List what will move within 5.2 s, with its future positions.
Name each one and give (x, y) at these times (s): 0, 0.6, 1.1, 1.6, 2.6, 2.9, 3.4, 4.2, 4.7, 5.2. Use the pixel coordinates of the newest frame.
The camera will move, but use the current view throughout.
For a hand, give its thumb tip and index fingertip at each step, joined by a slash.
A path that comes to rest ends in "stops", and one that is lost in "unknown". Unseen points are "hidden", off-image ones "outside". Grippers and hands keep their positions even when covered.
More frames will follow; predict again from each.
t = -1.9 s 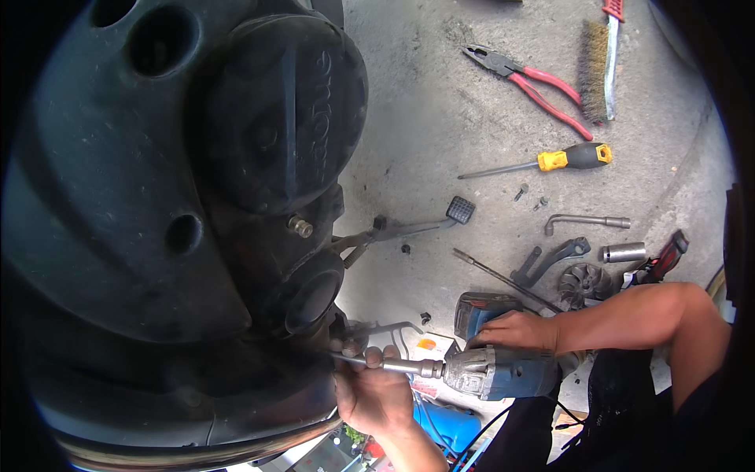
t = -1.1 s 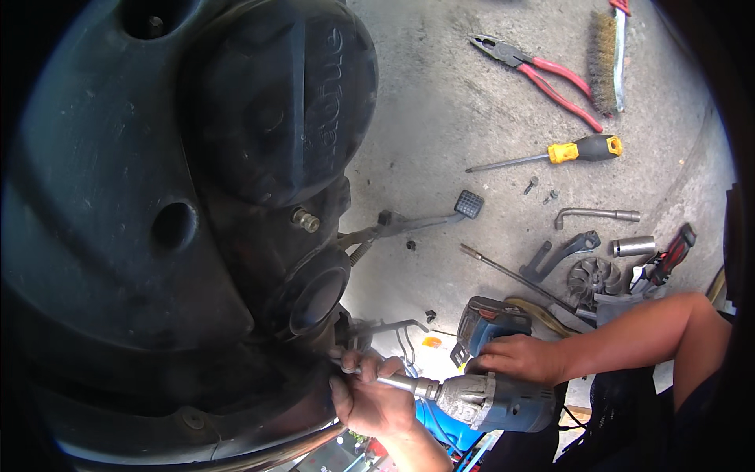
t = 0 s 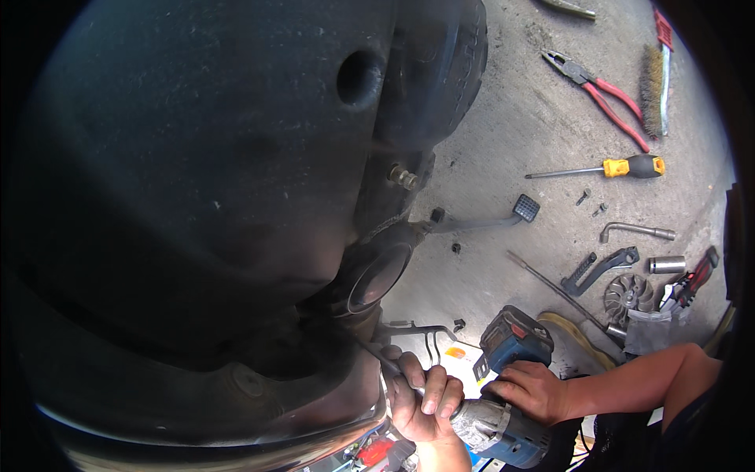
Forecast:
blue cordless impact wrench: (501, 431) (496, 431) (499, 428) (534, 306) hidden hidden hidden (705, 166) hidden hidden
short silver socket extension: (395, 369) (393, 366) (387, 362) hidden hidden hidden hidden (550, 186) (609, 145) (663, 100)
left hand: (386, 384)/(406, 383) (402, 388)/(403, 357) (393, 377)/(406, 358) (413, 345)/(431, 340) (474, 344)/(489, 337) (502, 330)/(516, 315) (522, 333)/(531, 308) (537, 269)/(527, 262) (580, 195)/(576, 176) (594, 236)/(598, 219)
right hand: (501, 409)/(486, 391) (496, 401)/(485, 389) (495, 398)/(478, 382) (480, 380)/(470, 363) (565, 316)/(541, 284) (591, 285)/(565, 254) (602, 286)/(573, 254) (696, 241)/(680, 215) unknown

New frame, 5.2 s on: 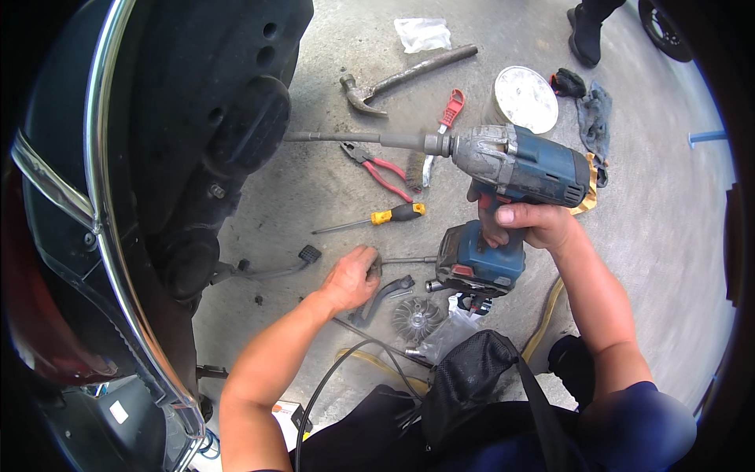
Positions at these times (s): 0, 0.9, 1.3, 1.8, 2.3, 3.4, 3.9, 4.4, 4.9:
blue cordless impact wrench: (519, 169) (510, 196) (467, 256) (435, 297) (422, 307) (410, 266) (396, 255) (398, 253) (389, 267)
short silver socket extension: (372, 139) (449, 140) (453, 166) (385, 205) (330, 217) (306, 198) (296, 191) (303, 196) (293, 198)
small metal bolt: hidden (391, 251) (304, 227) (279, 179) (268, 178) hidden hidden hidden hidden
left hand: (373, 275)/(375, 261) (387, 283)/(391, 281) (297, 215)/(292, 210) (274, 184)/(291, 183) (261, 174)/(273, 180) (237, 167)/(251, 161) (238, 169)/(245, 159) (244, 167)/(250, 163) (243, 172)/(254, 167)
right hand: (501, 219)/(479, 196) (484, 239)/(472, 227) (457, 283)/(454, 260) (445, 321)/(428, 301) (423, 328)/(407, 302) (390, 299)/(375, 265) (373, 286)/(369, 280) (370, 281)/(363, 275) (355, 287)/(356, 267)

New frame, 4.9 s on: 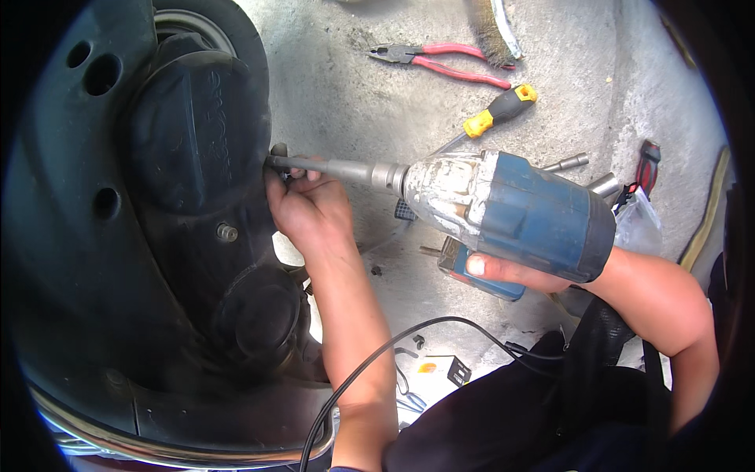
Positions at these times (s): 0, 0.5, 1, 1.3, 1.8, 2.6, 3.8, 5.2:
blue cordless impact wrench: (510, 214) (553, 185) (610, 167) (613, 169) (644, 134) (639, 104) (631, 105) (604, 223)
short silver socket extension: (336, 169) (361, 157) (422, 94) (437, 93) (491, 43) (503, 46) (498, 49) hidden
black plastic air filter housing: (71, 177) (71, 177) (71, 177) (71, 177) (71, 177) (71, 177) (71, 177) (85, 211)
left hand: (268, 165)/(274, 155) (288, 173)/(287, 160) (275, 229)/(274, 223) (277, 235)/(276, 228) (275, 248)/(274, 239) (493, 179)/(478, 164) (151, 317)/(141, 286) (249, 311)/(250, 289)
right hand: (470, 262)/(463, 226) (516, 253)/(498, 214) (579, 233)/(545, 194) (581, 228)/(551, 195) (613, 174)/(582, 151) (618, 137)/(596, 134) (618, 132)/(608, 139) (47, 111)/(117, 96)

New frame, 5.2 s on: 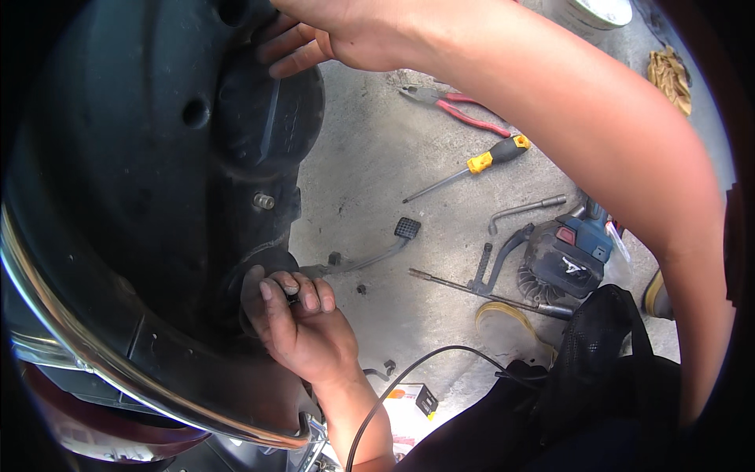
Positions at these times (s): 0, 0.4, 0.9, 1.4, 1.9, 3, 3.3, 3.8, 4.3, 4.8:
black plastic air filter housing: (136, 106) (130, 112) (102, 144) (83, 145) (84, 145) (108, 131) (122, 116) (113, 111) (103, 124) (115, 102)
left hand: (257, 285)/(261, 264) (226, 281)/(250, 269) (202, 324)/(254, 317) (193, 332)/(243, 314) (184, 322)/(218, 305) (181, 322)/(242, 323) (181, 318)/(242, 323) (173, 313)/(240, 318) (164, 327)/(237, 318) (162, 300)/(238, 309)
right hand: outside/(240, 18) outside/(243, 12) outside/(242, 22) outside/(251, 13) outside/(217, 10) outside outside outside outside outside

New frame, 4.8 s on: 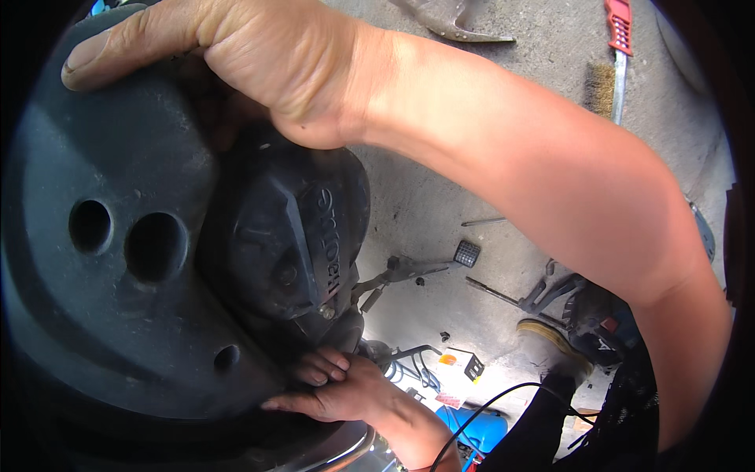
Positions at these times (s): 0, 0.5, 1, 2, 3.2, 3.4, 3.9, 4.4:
blue cordless impact wrench: (604, 324) (604, 324) (604, 324) (670, 257) (695, 181) (703, 173) hidden hidden
short silver socket extension: hidden hidden hidden (597, 159) (582, 114) (585, 115) (606, 122) (638, 176)
black plastic air filter housing: (124, 289) (132, 246) (130, 283) (196, 321) stops
left hand: (260, 404)/(316, 387) (257, 370)/(321, 368) (290, 358)/(322, 348) (484, 298)/(477, 287) (520, 285)/(515, 266) (510, 296)/(505, 269) (514, 273)/(512, 260) (521, 262)/(515, 260)
right hand: (77, 83)/(100, 99) (138, 7)/(208, 28) (194, 169)/(274, 53) (661, 331)/(671, 290) (679, 222)/(680, 217) (689, 213)/(689, 211) (713, 220)/(709, 212) unknown

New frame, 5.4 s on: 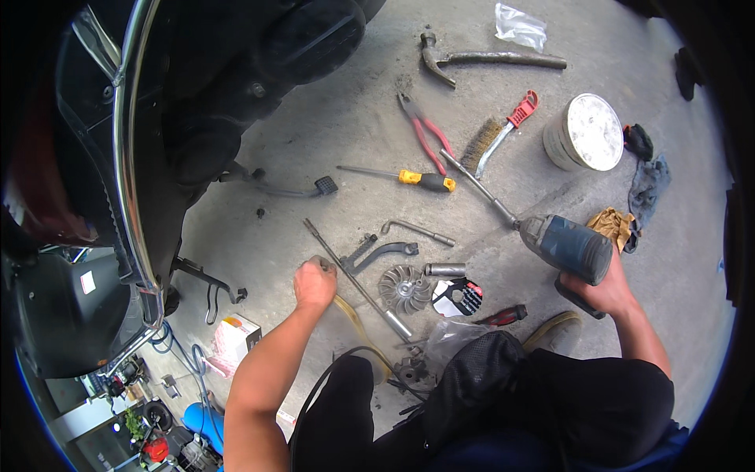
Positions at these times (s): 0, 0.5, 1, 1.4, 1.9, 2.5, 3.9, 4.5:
blue cordless impact wrench: (566, 247) (558, 243) (607, 225) (617, 266) (620, 282) (614, 300) (620, 301) (618, 309)
long dark socket extension bar: (354, 281) (331, 283) hidden (621, 157) (581, 195) (567, 248) (453, 216) (444, 222)
left hand: (336, 269)/(328, 268) (307, 234)/(309, 243) unknown
right hand: (567, 278)/(567, 248) (556, 277)/(555, 244) (578, 259)/(577, 216) (583, 298)/(575, 248) (585, 315)/(584, 264) (576, 321)/(587, 278) (584, 328)/(593, 283) (589, 309)/(591, 289)

